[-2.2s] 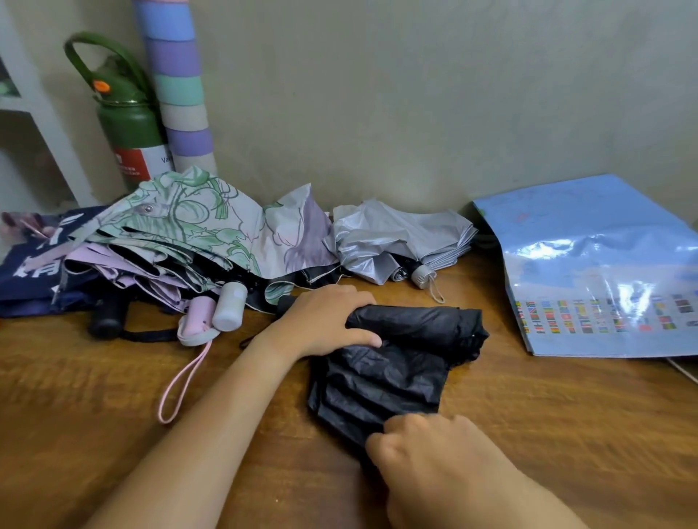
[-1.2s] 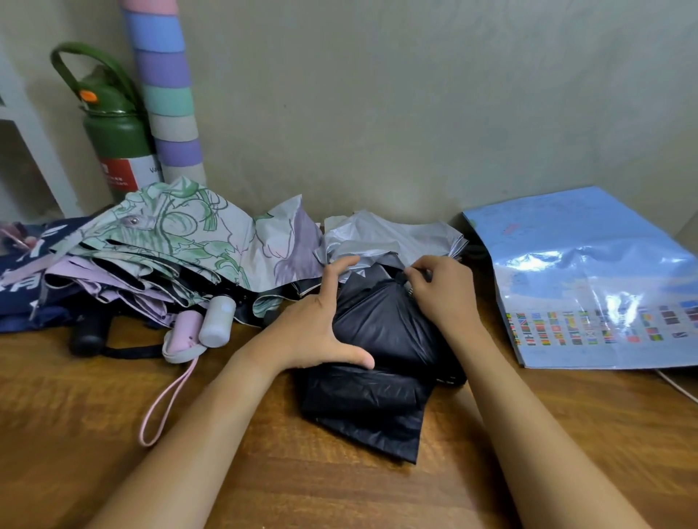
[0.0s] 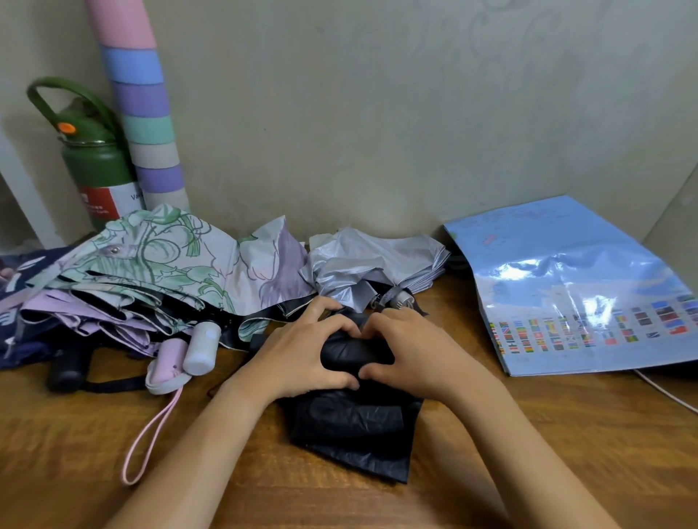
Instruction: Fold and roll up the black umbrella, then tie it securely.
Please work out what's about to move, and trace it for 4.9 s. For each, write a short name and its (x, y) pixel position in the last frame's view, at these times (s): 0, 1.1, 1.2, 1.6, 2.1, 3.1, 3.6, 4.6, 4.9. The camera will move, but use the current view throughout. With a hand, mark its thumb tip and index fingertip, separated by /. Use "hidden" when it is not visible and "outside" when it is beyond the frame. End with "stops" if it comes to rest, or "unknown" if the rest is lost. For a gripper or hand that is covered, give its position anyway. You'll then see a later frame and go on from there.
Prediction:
black folding umbrella: (351, 365) (355, 357) (356, 356) (362, 343) (392, 390) (362, 379) (365, 372) (371, 390) (370, 395)
left hand: (361, 386)/(360, 335) (346, 365)/(352, 330) (349, 363)/(352, 327) (359, 352)/(347, 329) (367, 391)/(351, 383) (357, 380)/(359, 347) (357, 369)/(355, 347) (362, 374)/(366, 356) (350, 453)/(382, 386)
right hand: (357, 368)/(363, 331) (362, 360)/(368, 331) (363, 359)/(367, 329) (370, 371)/(374, 320) (419, 426)/(404, 396) (365, 389)/(383, 362) (376, 373)/(380, 354) (384, 388)/(388, 359) (382, 383)/(381, 353)

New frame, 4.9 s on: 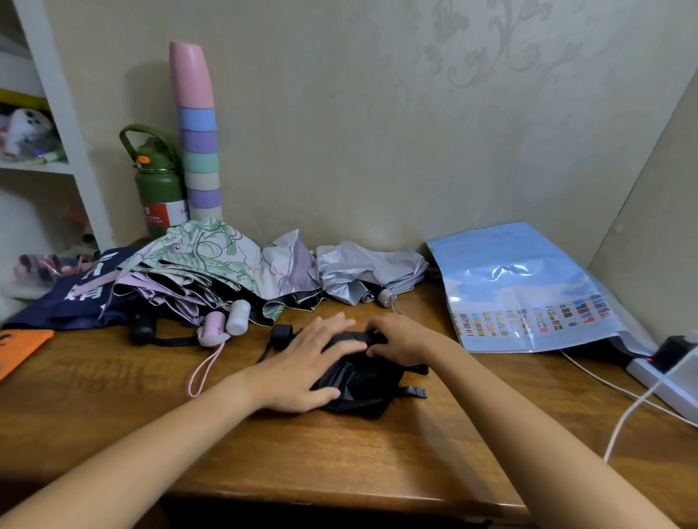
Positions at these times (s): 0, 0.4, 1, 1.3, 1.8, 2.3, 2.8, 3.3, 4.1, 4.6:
black folding umbrella: (358, 354) (353, 352) (356, 349) (352, 342) (354, 339) (353, 341) (353, 338) (356, 342) stops
left hand: (341, 388)/(365, 342) (356, 385)/(369, 382) (382, 401)/(389, 378) (393, 376)/(365, 361) (374, 357)/(370, 363) (377, 413)/(366, 361) (370, 393)/(378, 357) (344, 346)/(353, 335) (332, 337)/(341, 317) (323, 336)/(339, 312)
right hand: (367, 350)/(368, 331) (367, 352)/(367, 333) (365, 347)/(366, 332) (363, 340)/(363, 327) (365, 338)/(362, 322) (366, 340)/(360, 320) (365, 342)/(361, 321) (363, 348)/(361, 321) (378, 354)/(369, 324) (396, 355)/(388, 318)

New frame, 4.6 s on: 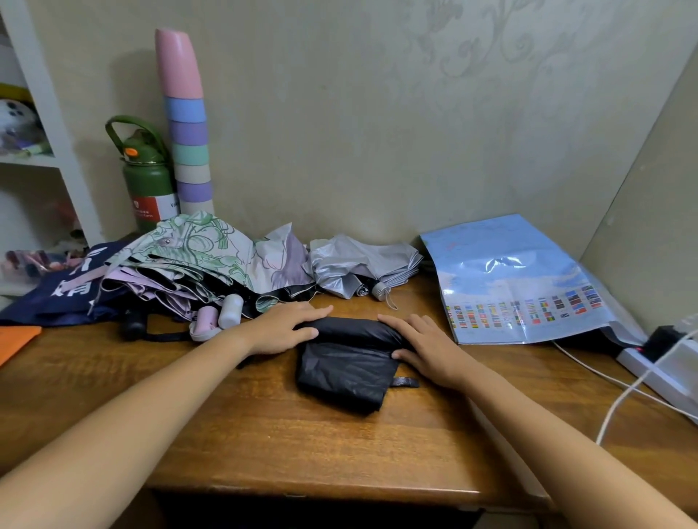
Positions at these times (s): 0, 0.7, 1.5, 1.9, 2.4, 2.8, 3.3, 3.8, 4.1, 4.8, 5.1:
black folding umbrella: (351, 338) (351, 340) (351, 340) (351, 340) (349, 346) (356, 344) (356, 343) (352, 343) (354, 340) (356, 323) (348, 334)
left hand: (316, 330)/(333, 306) (318, 332)/(325, 309) (311, 326)/(321, 314) (315, 337)/(317, 327) (316, 345)/(327, 330) (350, 333)/(355, 309) (347, 342)/(350, 319) (345, 351)/(346, 329) (338, 349)/(338, 328) (338, 316)/(338, 304) (341, 362)/(331, 346)
right hand: (390, 348)/(381, 311) (395, 348)/(397, 329) (406, 353)/(404, 336) (396, 325)/(407, 335) (385, 354)/(393, 339) (382, 353)/(384, 332) (370, 315)/(375, 298) (359, 349)/(368, 342) (361, 356)/(368, 336) (356, 352)/(366, 331) (366, 341)/(366, 321)

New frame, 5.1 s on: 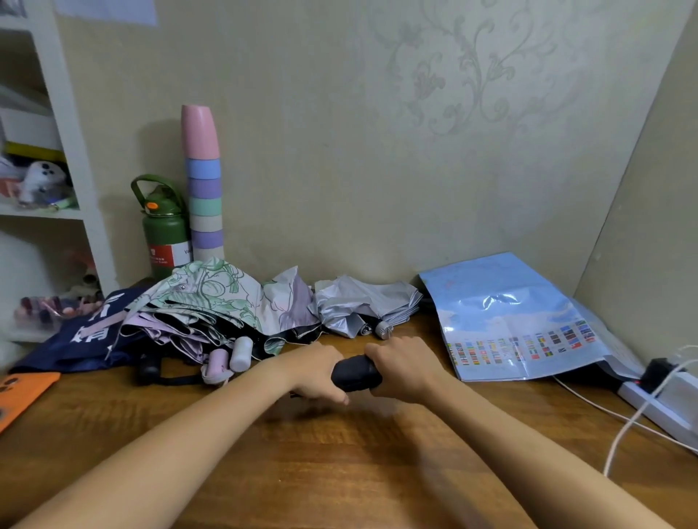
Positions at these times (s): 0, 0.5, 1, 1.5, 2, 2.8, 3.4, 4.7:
black folding umbrella: (354, 373) (350, 387) (347, 403) (366, 404) (380, 366) (335, 353) (336, 352) (355, 364)
left hand: (348, 401)/(338, 385) (323, 399)/(313, 387) (320, 413)/(308, 406) (343, 414)/(339, 390) (361, 392)/(378, 372) (346, 372)/(341, 370) (336, 367)/(336, 356) (367, 372)/(347, 362)
right hand: (372, 380)/(371, 360) (368, 354)/(370, 360) (365, 378)/(370, 375) (363, 374)/(371, 378) (379, 425)/(364, 424) (364, 367)/(360, 382) (365, 364)/(356, 381) (374, 359)/(364, 384)

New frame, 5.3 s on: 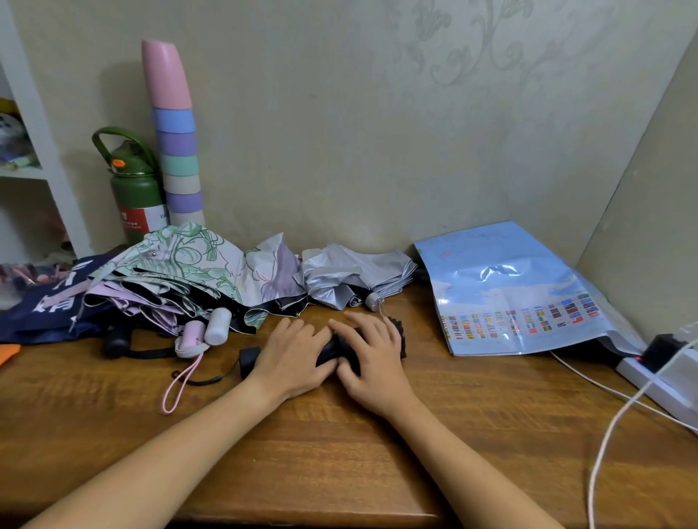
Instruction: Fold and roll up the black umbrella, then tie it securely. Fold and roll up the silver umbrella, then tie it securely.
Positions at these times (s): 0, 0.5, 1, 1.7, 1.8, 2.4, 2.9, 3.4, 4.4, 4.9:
black folding umbrella: (335, 348) (328, 347) (334, 356) (482, 366) (486, 364) (486, 361) (493, 361) stops
silver folding umbrella: (356, 273) (356, 273) (356, 273) (356, 273) (356, 273) (356, 273) (354, 270) (341, 288) (305, 340) (315, 344)
left hand: (338, 358)/(325, 336) (332, 353)/(324, 341) (332, 370)/(324, 340) (394, 366)/(397, 333) (388, 367)/(395, 334) (338, 337)/(341, 321) (327, 326)/(329, 308) (320, 311)/(310, 295) (238, 315)/(243, 320) (311, 331)/(307, 331)
right hand: (343, 357)/(334, 322) (340, 354)/(333, 337) (353, 369)/(349, 339) (412, 374)/(404, 350) (419, 368)/(417, 356) (380, 331)/(383, 333) (352, 301)/(360, 283) (336, 310)/(346, 305) (323, 331)/(338, 344) (328, 341)/(329, 350)

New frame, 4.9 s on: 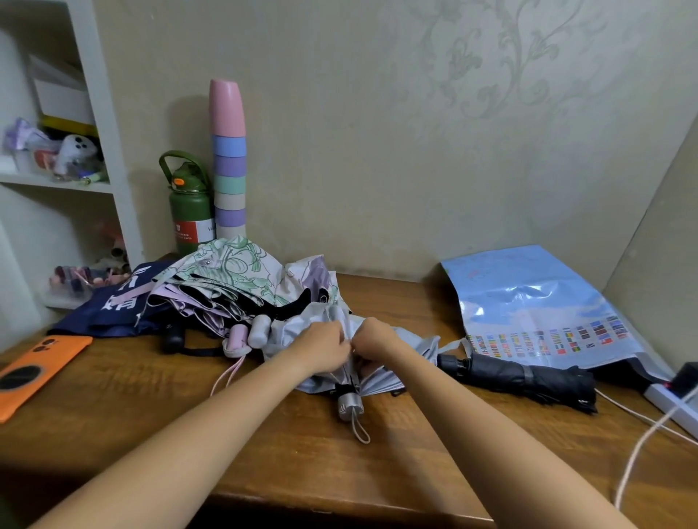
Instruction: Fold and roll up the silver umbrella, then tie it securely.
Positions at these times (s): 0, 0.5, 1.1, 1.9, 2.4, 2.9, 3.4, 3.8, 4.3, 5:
silver folding umbrella: (349, 351) (354, 340) (354, 288) (362, 321) (361, 321) (366, 321) (371, 312) (371, 319) stops
left hand: (346, 340)/(341, 340) (348, 361)/(311, 334) (360, 316)/(367, 301) (346, 344)/(342, 316) (345, 350)/(338, 315) (338, 358)/(337, 344) (347, 343)/(355, 324) (314, 343)/(333, 333) (355, 370)/(363, 353) (359, 374)/(363, 350)
right hand: (360, 350)/(362, 358) (382, 337)/(383, 345) (372, 280)/(365, 296) (378, 307)/(395, 311) (377, 341)/(382, 331) (408, 341)/(398, 341) (382, 336)/(381, 326) (358, 377)/(361, 337) (396, 330)/(387, 319) (387, 295)/(395, 278)

